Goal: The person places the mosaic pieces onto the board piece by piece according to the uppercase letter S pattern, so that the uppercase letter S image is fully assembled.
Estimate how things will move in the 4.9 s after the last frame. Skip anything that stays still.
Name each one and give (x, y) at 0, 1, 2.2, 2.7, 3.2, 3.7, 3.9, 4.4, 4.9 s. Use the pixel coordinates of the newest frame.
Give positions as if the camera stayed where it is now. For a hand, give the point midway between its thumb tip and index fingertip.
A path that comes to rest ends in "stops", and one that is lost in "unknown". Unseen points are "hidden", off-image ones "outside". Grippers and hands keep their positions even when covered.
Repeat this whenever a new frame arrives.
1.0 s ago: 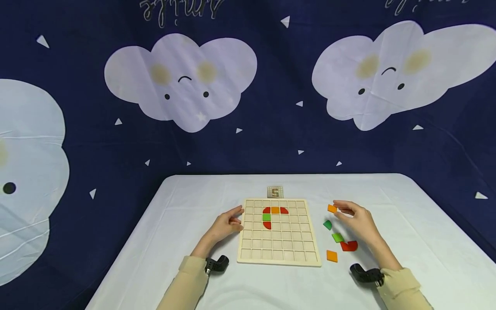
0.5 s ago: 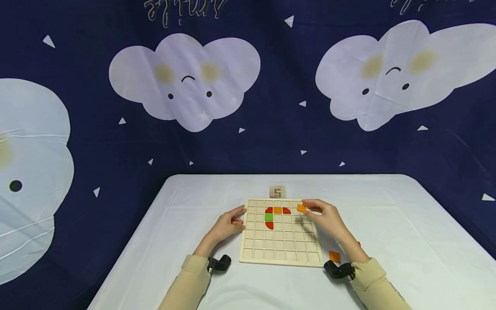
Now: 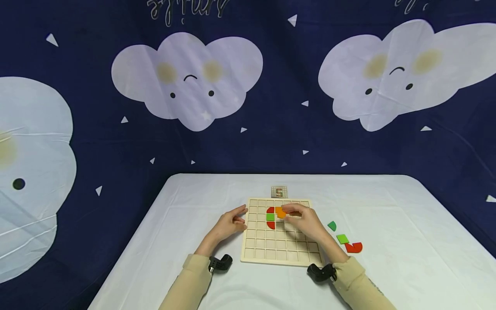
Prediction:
orange square tile: (281, 214) (280, 225) stops
teal quarter-circle tile: (332, 226) (332, 226) (332, 226) (332, 225) (333, 220) (311, 207) (301, 209) (289, 219) (289, 225)
right hand: (284, 214) (281, 224) (329, 211) (334, 222) (333, 218) (312, 206) (301, 208) (288, 218) (287, 224)

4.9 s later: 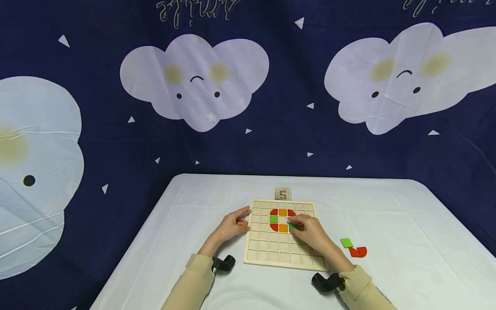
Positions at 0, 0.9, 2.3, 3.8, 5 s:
light green square tile: (346, 243) hidden (346, 240) (298, 222) (294, 238)
right hand: (290, 226) (309, 208) (345, 238) (298, 221) (294, 230)

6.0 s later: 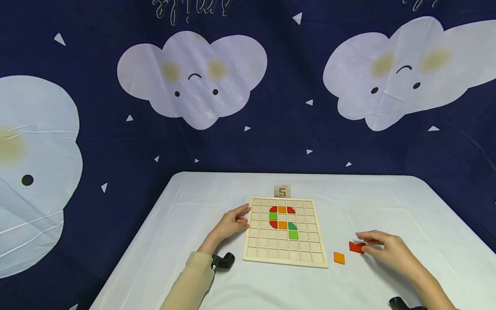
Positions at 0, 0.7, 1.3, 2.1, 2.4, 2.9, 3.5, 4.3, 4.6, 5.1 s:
red quarter-circle tile: (361, 247) (362, 246) (362, 237) (310, 229) (297, 236) (294, 244) stops
right hand: (360, 241) (360, 245) (361, 237) (308, 229) (296, 235) (291, 244) (291, 244) (335, 223) (353, 234) (337, 256)

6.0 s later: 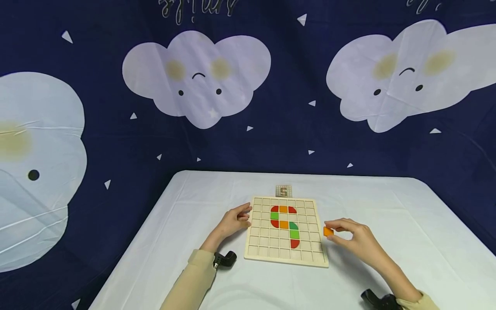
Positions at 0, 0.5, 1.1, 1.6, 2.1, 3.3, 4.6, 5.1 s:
orange square tile: (329, 232) (292, 233) (284, 242) stops
right hand: (328, 232) (291, 234) (282, 241) (282, 242) (282, 242) (357, 245) (350, 246) (350, 244)

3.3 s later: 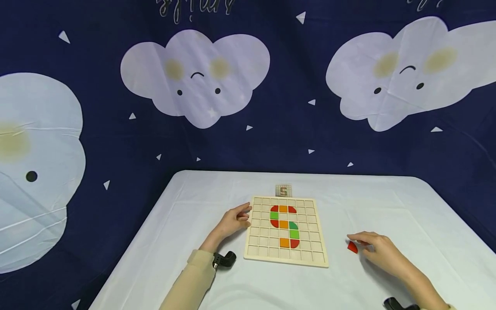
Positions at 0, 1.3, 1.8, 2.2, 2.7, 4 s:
red quarter-circle tile: (353, 247) (351, 246) (349, 245) (340, 224) (292, 222) (274, 241)
right hand: (357, 245) (350, 246) (350, 244) (341, 224) (293, 220) (273, 240)

